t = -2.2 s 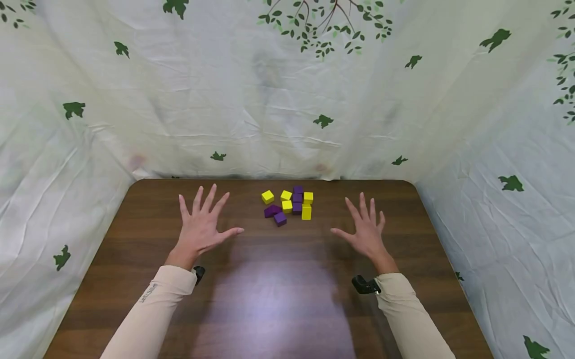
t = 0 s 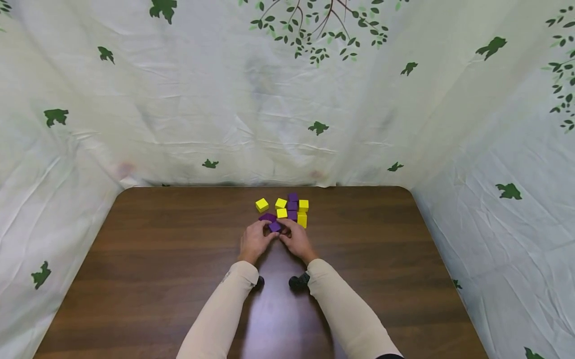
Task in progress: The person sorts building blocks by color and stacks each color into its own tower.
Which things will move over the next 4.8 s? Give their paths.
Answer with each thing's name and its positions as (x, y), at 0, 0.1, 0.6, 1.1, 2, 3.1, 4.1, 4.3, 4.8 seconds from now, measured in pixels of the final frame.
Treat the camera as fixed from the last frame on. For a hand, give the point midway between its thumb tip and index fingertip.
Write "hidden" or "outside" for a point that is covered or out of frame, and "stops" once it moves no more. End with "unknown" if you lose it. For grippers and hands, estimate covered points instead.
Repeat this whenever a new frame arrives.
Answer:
purple cube: (274, 227) (274, 228) (274, 231) (258, 237) (241, 239) stops
left hand: (266, 228) (266, 228) (264, 231) (249, 238) (231, 240) stops
right hand: (270, 228) (270, 228) (269, 230) (254, 238) (237, 240) (262, 235) (283, 217) stops

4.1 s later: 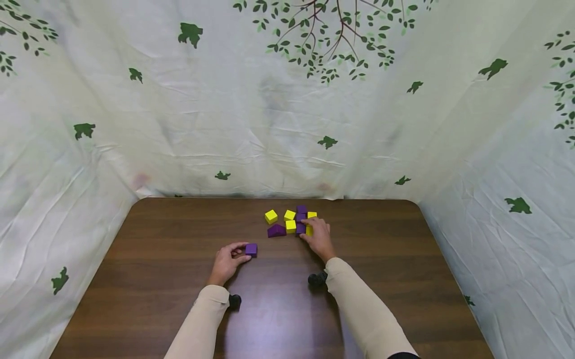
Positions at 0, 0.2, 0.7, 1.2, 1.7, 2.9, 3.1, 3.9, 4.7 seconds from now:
purple cube: (301, 228) (300, 229) (301, 230) (299, 232) (296, 238) (272, 247) (268, 250) (262, 250) (262, 250)
right hand: (292, 228) (292, 229) (293, 230) (291, 232) (288, 236) (264, 246) (260, 248) (255, 249) (255, 249)

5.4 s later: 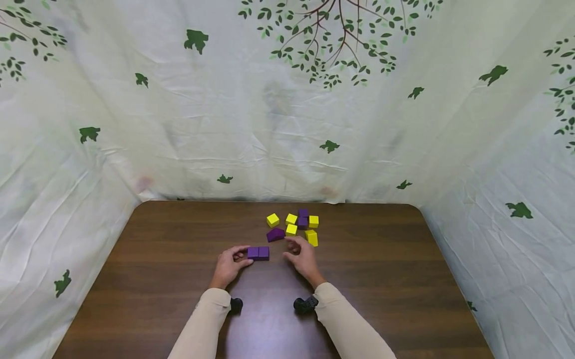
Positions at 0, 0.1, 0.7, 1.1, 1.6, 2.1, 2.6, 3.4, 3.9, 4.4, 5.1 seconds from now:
purple cube: (303, 222) (303, 222) (303, 222) (302, 222) (302, 225) (302, 227) (302, 230) (300, 234) (298, 235) (294, 237) (269, 241)
right hand: (276, 246) (281, 242) (296, 226) (295, 223) (295, 224) (294, 226) (295, 231) (294, 233) (292, 234) (287, 237) (264, 240)

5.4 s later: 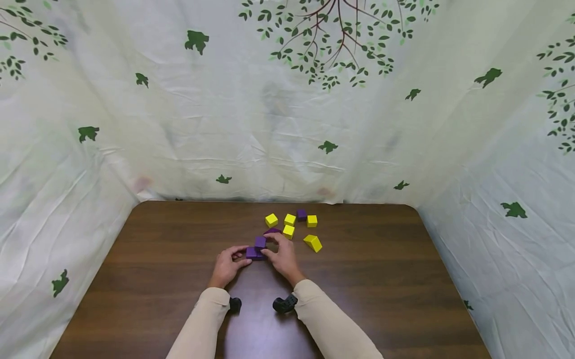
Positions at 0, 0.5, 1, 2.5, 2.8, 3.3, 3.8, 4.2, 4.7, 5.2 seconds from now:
purple cube: (261, 243) (253, 247) stops
right hand: (254, 243) (248, 247) (246, 247) (291, 216) (294, 213) (293, 214) (295, 218) (295, 217) (293, 215) (291, 223)

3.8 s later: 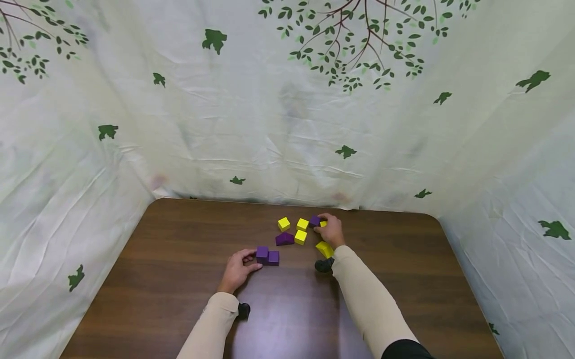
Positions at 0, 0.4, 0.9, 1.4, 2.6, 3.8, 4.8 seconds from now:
purple cube: (315, 222) (316, 222) (314, 220) (313, 228) (288, 248) (274, 254) (273, 253)
right hand: (309, 222) (308, 222) (307, 220) (304, 228) (282, 248) (268, 253) (267, 252)

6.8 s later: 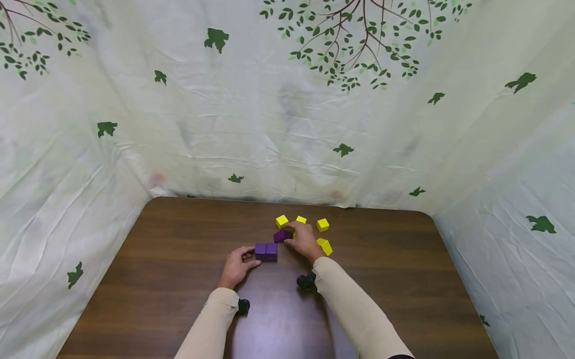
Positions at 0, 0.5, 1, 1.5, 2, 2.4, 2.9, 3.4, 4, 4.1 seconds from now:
purple triangular block: (282, 235) (283, 236) (283, 235) (281, 234) (278, 229) (277, 230) (273, 236) (268, 242) stops
right hand: (276, 234) (276, 236) (276, 236) (275, 234) (273, 229) (271, 231) (266, 236) (262, 242) stops

